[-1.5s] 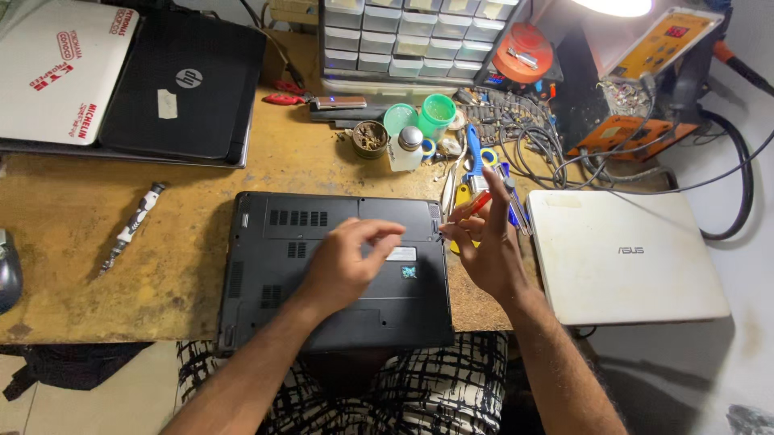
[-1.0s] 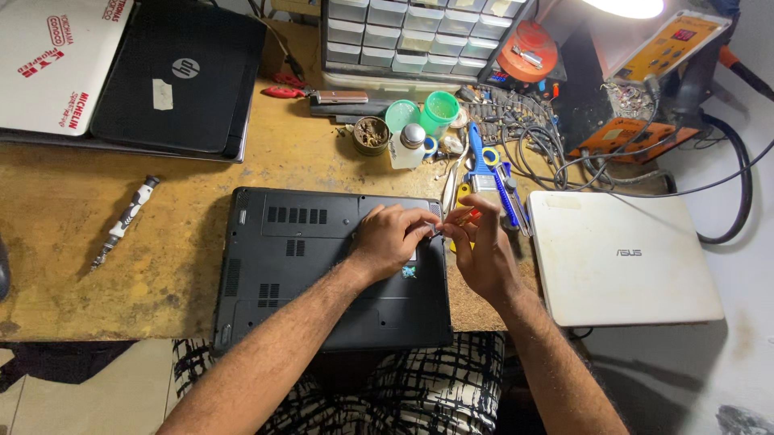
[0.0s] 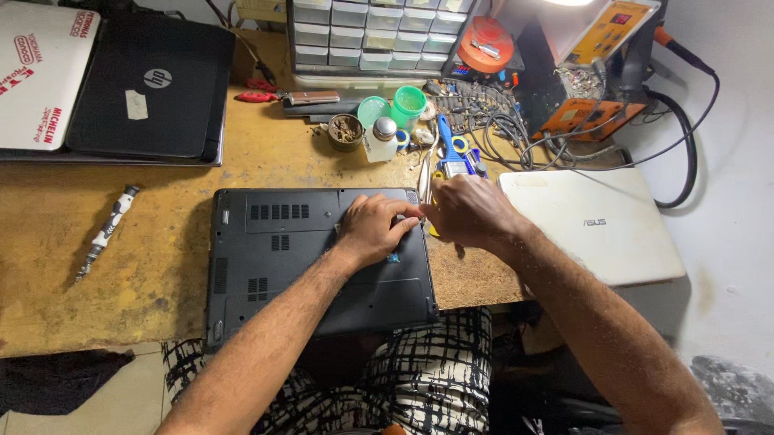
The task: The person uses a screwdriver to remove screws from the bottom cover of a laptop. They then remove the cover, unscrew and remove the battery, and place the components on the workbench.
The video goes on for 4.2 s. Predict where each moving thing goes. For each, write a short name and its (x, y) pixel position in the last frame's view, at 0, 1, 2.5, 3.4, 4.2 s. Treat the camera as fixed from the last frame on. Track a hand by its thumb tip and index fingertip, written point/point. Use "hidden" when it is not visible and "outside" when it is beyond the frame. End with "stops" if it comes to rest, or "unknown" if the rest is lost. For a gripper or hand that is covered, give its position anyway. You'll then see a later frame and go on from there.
red-handled screwdriver: hidden (423, 205) (425, 214) (192, 220) (163, 252)
left hand: (420, 219)/(420, 213) (423, 210)/(422, 208) (413, 227)/(412, 219) (193, 248)/(192, 247) (111, 250)/(65, 232)
right hand: (429, 204)/(438, 204) (427, 207)/(415, 185) (428, 196)/(425, 187) (404, 225)/(407, 180) (393, 247)/(391, 221)

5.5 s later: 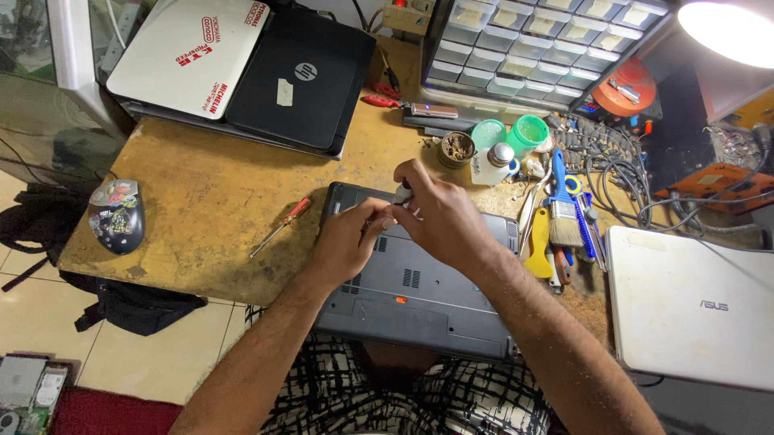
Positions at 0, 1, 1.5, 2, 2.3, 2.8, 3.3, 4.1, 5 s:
silver and black precision screwdriver: (400, 199) hidden hidden (393, 216) (386, 214) (396, 214) (451, 221) (444, 236) (451, 227)
left hand: (388, 219)/(393, 218) (398, 216)/(381, 216) (383, 245)/(381, 222) (381, 244)/(380, 231) (380, 240)/(380, 231) (380, 236)/(381, 230) (385, 228)/(378, 228) (394, 227)/(381, 233) (432, 230)/(422, 229)
right hand: (390, 214)/(394, 181) (386, 208)/(385, 189) (395, 216)/(384, 201) (404, 217)/(390, 200) (405, 216)/(395, 209) (419, 220)/(392, 211) (447, 219)/(457, 221) (453, 231)/(459, 239) (475, 231)/(440, 205)

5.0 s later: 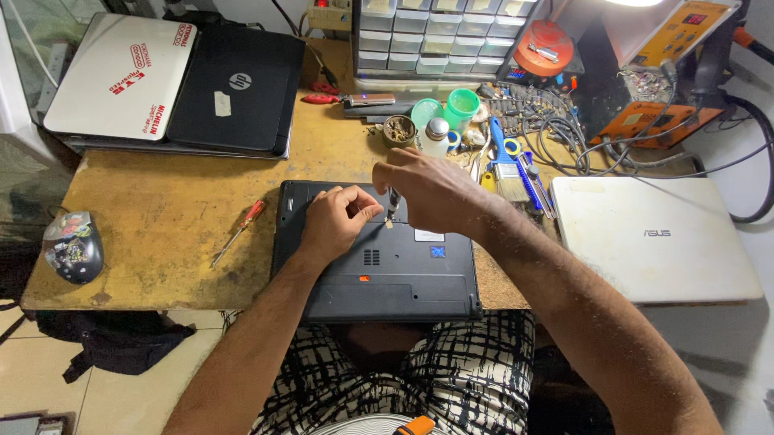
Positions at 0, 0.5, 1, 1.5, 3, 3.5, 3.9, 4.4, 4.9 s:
silver and black precision screwdriver: (393, 199) (398, 199) (398, 198) (402, 197) (488, 202) (476, 209) (479, 201) (480, 198) (484, 196)
left hand: (381, 207)/(372, 208) (379, 205)/(380, 207) (384, 220)/(380, 216) (385, 222)/(384, 216) (383, 209)/(382, 205) (381, 207)/(384, 203) (407, 203)/(412, 198) (434, 215)/(448, 209) (449, 222)/(453, 218)
right hand: (412, 197)/(376, 180) (409, 204)/(387, 174) (399, 209)/(384, 176) (406, 205)/(391, 179) (492, 195)/(494, 198) (484, 193)/(488, 205) (485, 211)/(475, 182) (475, 202)/(472, 183) (489, 196)/(487, 187)

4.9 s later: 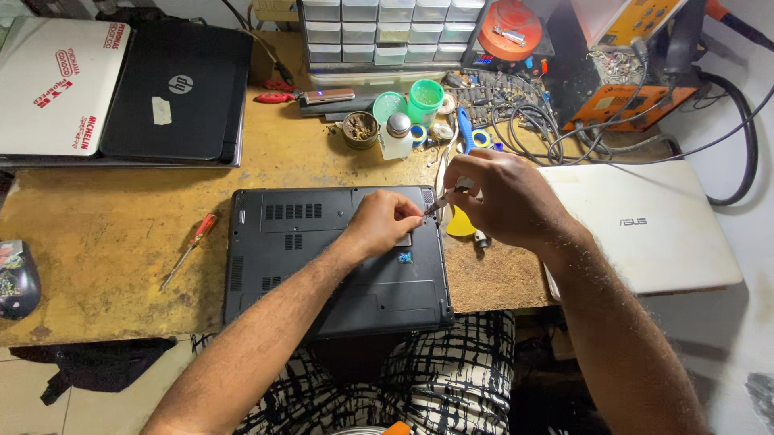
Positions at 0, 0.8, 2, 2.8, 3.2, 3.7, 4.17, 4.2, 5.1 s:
silver and black precision screwdriver: (446, 198) (356, 177) (353, 179) (359, 170) (362, 169) (359, 177) (357, 176) (357, 175) (369, 161)
left hand: (418, 223)/(422, 218) (177, 215)/(176, 200) (144, 236)/(166, 211) (169, 227)/(170, 220) (143, 231)/(162, 216) (139, 224)/(154, 210) (247, 199)/(254, 190) (267, 193)/(274, 185) (354, 188)/(357, 185)
right hand: (452, 198)/(449, 189) (361, 169)/(360, 169) (352, 173)/(363, 162) (351, 166)/(338, 160) (360, 167)/(349, 148) (367, 163)/(352, 157) (363, 157)/(349, 154) (363, 154)/(352, 155) (371, 164)/(362, 157)

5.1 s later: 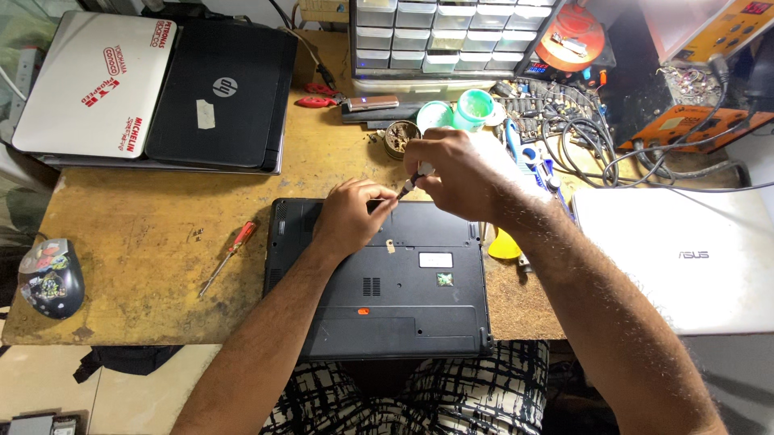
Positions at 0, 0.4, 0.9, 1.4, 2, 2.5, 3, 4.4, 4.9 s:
red-handled screwdriver: (230, 255) (230, 255) (230, 255) (230, 255) (230, 255) (230, 255) (230, 255) (230, 255) (285, 266)
silver and black precision screwdriver: (415, 179) (441, 176) (406, 241) (394, 245) (395, 194) (376, 236) (418, 260) (384, 185) (384, 185)
black laptop bottom cover panel: (393, 226) (393, 226) (393, 226) (380, 223) (345, 182) (212, 161) (206, 118) stops
left hand: (393, 202)/(396, 198) (363, 176)/(368, 182) (188, 225)/(184, 223) (191, 234)/(182, 227) (241, 238)/(250, 227) (226, 210)/(225, 225) (201, 153)/(171, 132) (218, 264)/(207, 259) (275, 283)/(272, 281)
right hand: (416, 182)/(408, 174) (431, 171)/(428, 164) (416, 250)/(391, 216) (419, 249)/(369, 208) (379, 207)/(357, 161) (332, 228)/(331, 190) (396, 220)/(387, 207) (414, 220)/(407, 197) (438, 311)/(435, 286)

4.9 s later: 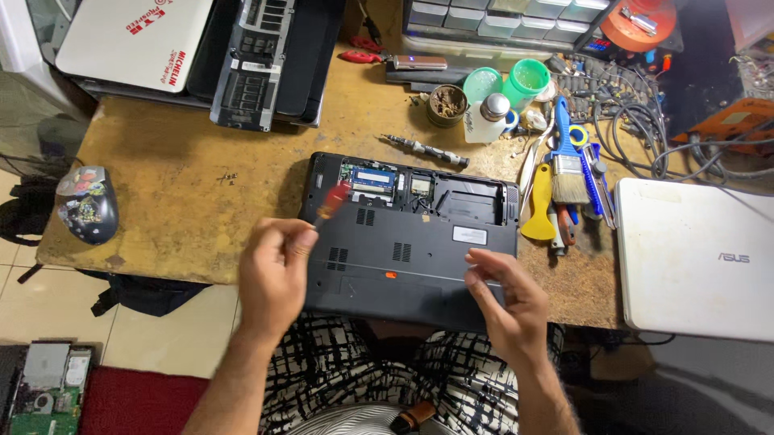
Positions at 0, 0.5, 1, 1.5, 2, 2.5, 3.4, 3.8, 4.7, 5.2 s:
red-handled screwdriver: (323, 216) (477, 299) (460, 302) hidden hidden hidden hidden hidden hidden hidden
left hand: (310, 233)/(306, 231) (460, 305)/(457, 301) (457, 309)/(452, 299) (451, 307)/(450, 302) (453, 304)/(455, 301) (458, 306)/(456, 303) (448, 297)/(439, 309) (455, 301)/(447, 306) (460, 310)/(455, 310) (448, 324)/(452, 289)
right hand: (470, 280)/(470, 255) (470, 303)/(479, 281) (454, 308)/(455, 287) (449, 318)/(453, 285) (468, 308)/(457, 294) (472, 306)/(454, 309) (498, 310)/(457, 288) (462, 304)/(462, 296) (480, 311)/(455, 295) (481, 306)/(466, 305)

